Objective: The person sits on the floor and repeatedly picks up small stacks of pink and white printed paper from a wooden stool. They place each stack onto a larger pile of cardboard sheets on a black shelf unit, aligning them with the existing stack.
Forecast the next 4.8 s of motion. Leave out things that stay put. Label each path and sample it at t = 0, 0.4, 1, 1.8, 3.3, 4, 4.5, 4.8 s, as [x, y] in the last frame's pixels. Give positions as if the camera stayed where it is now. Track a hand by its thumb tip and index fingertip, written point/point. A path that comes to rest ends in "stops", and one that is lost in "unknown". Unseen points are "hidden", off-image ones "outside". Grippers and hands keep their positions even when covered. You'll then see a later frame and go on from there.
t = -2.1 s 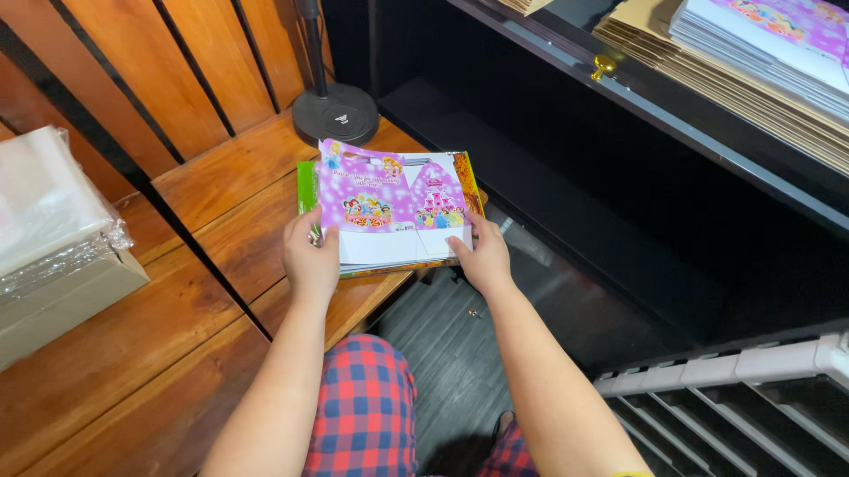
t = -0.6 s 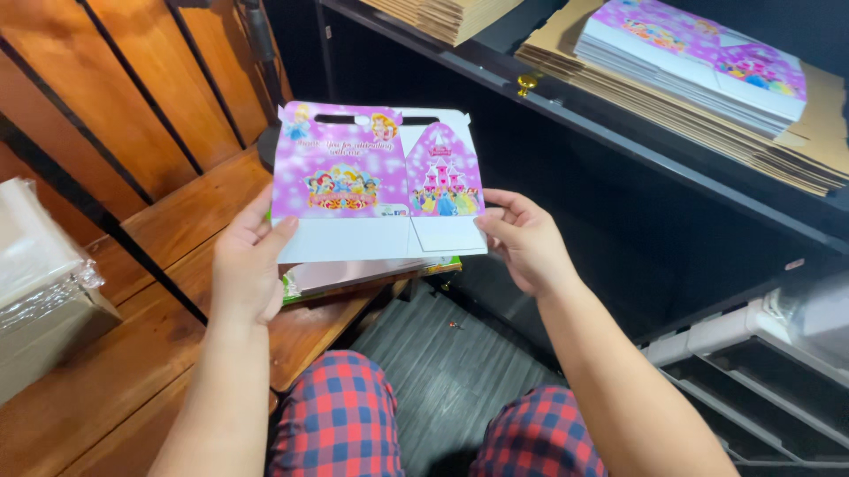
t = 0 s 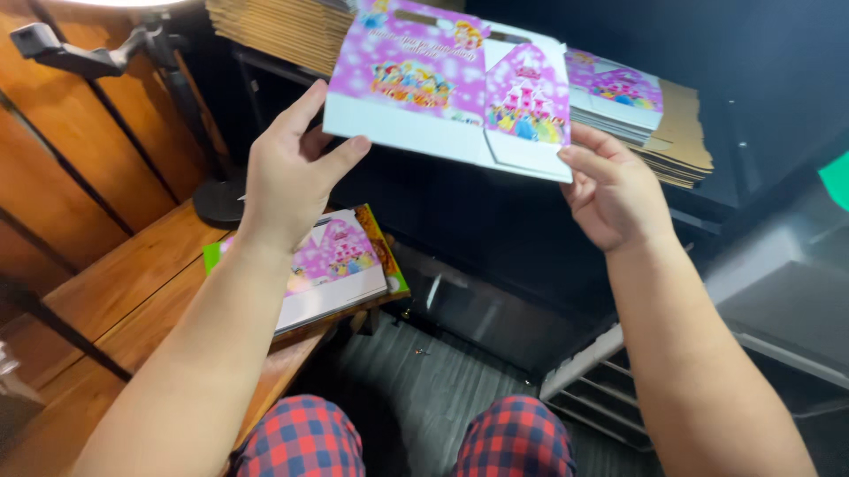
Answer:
pink princess-print flat paper box: [451, 90] [547, 47] [568, 53] [564, 75] [564, 76] [573, 75] stops
pink princess-print flat paper box: [318, 268] [318, 268] [318, 268] [318, 268] [318, 268] [318, 268] [318, 268] [222, 268]
left hand: [365, 143]/[327, 81] [463, 80]/[446, 24] [499, 68]/[479, 30] [504, 78]/[483, 46] [505, 81]/[480, 50] [290, 263]/[283, 248] [249, 303]/[234, 290] [255, 307]/[229, 293]
right hand: [562, 153]/[558, 124] [656, 105]/[659, 85] [664, 92]/[673, 79] [655, 104]/[662, 93] [681, 91]/[692, 85] [495, 177]/[495, 165] [380, 268]/[384, 251] [368, 276]/[383, 253]

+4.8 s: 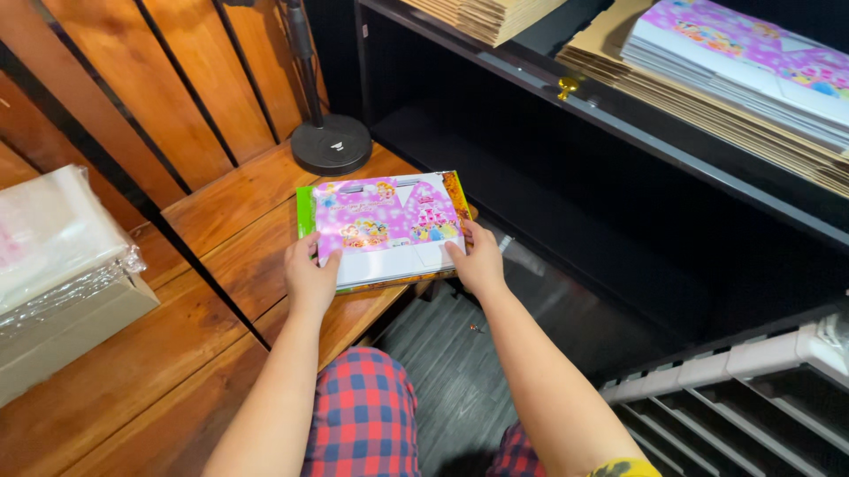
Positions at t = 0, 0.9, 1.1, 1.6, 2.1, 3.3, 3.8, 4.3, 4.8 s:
pink princess-print flat paper box: [387, 228] [380, 226] [381, 224] [383, 225] [385, 223] [529, 129] outside outside [826, 17]
left hand: [338, 255]/[317, 237] [323, 253]/[319, 236] [323, 253]/[319, 235] [326, 254]/[320, 238] [327, 254]/[320, 239] [372, 162]/[354, 117] [655, 56]/outside [703, 30]/outside [703, 42]/outside
right hand: [449, 245]/[467, 224] [447, 249]/[464, 231] [446, 247]/[463, 229] [457, 237]/[463, 222] [461, 244]/[467, 227] [611, 187]/[615, 158] outside outside outside

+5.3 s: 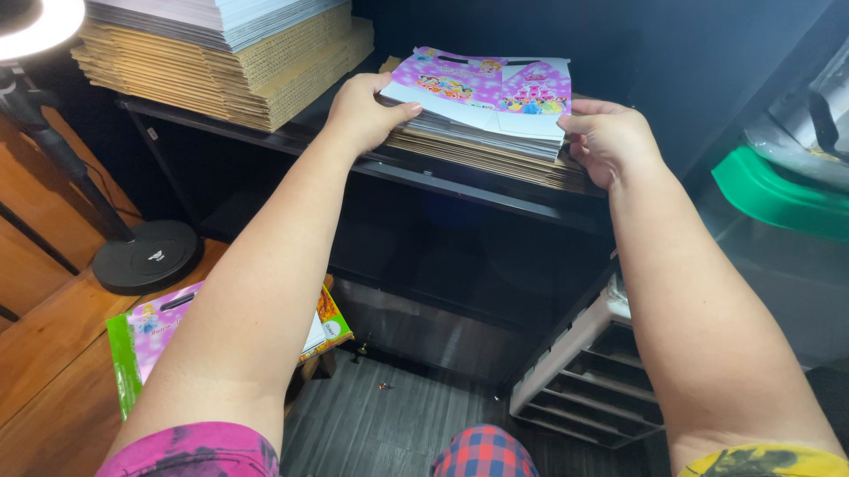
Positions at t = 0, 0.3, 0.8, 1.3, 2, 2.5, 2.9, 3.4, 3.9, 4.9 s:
pink princess-print flat paper box: [167, 329] [167, 329] [167, 329] [167, 329] [167, 329] [167, 329] [220, 336] stops
left hand: [420, 109]/[388, 75] [419, 115]/[399, 87] [420, 118]/[398, 89] [416, 119]/[391, 88] [275, 243]/[245, 213] [159, 376]/[132, 365] [171, 385]/[131, 375] [170, 387]/[135, 376] [169, 384]/[135, 374] [150, 376]/[140, 369]
right hand: [559, 121]/[563, 105] [558, 128]/[566, 115] [557, 131]/[565, 122] [556, 134]/[563, 124] [513, 158]/[519, 142] [341, 294]/[337, 286] [303, 330]/[309, 304] [302, 332]/[316, 301] stops

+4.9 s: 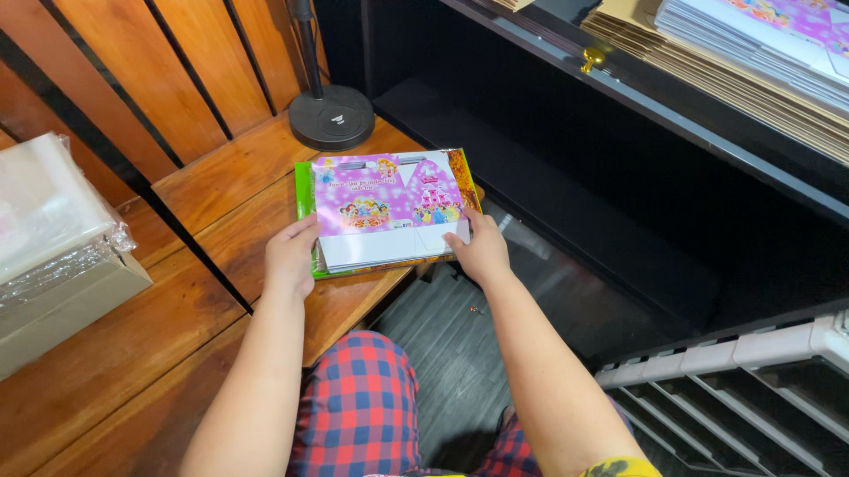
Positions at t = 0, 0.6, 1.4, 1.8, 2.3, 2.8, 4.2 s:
pink princess-print flat paper box: [390, 208] [391, 206] [394, 201] [409, 186] [431, 190] [482, 142] outside
left hand: [327, 223]/[317, 214] [327, 221]/[321, 214] [340, 218]/[325, 201] [366, 214]/[350, 192] [364, 215]/[345, 196] [360, 179]/[325, 140] outside
right hand: [448, 236]/[466, 211] [448, 236]/[467, 211] [450, 235]/[470, 208] [470, 213]/[482, 202] [497, 221]/[510, 197] [588, 200]/[599, 148] outside

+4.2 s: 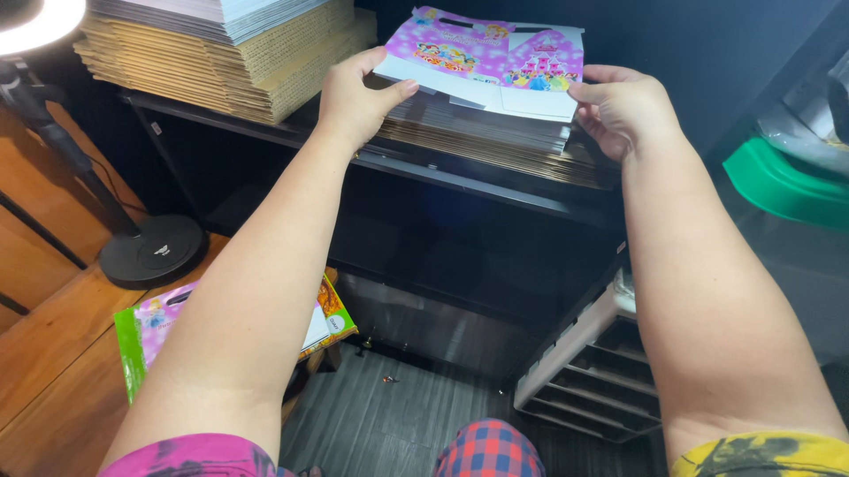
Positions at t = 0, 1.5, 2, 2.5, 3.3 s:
pink princess-print flat paper box: [483, 65] [483, 92] stops
left hand: [415, 86]/[393, 50] [422, 108]/[393, 77] [304, 196]/[290, 175] [161, 366]/[147, 356] [150, 393]/[141, 378]
right hand: [569, 89]/[577, 72] [568, 111]/[573, 107] [522, 135]/[521, 119] [368, 279]/[368, 270] [306, 323]/[321, 294]

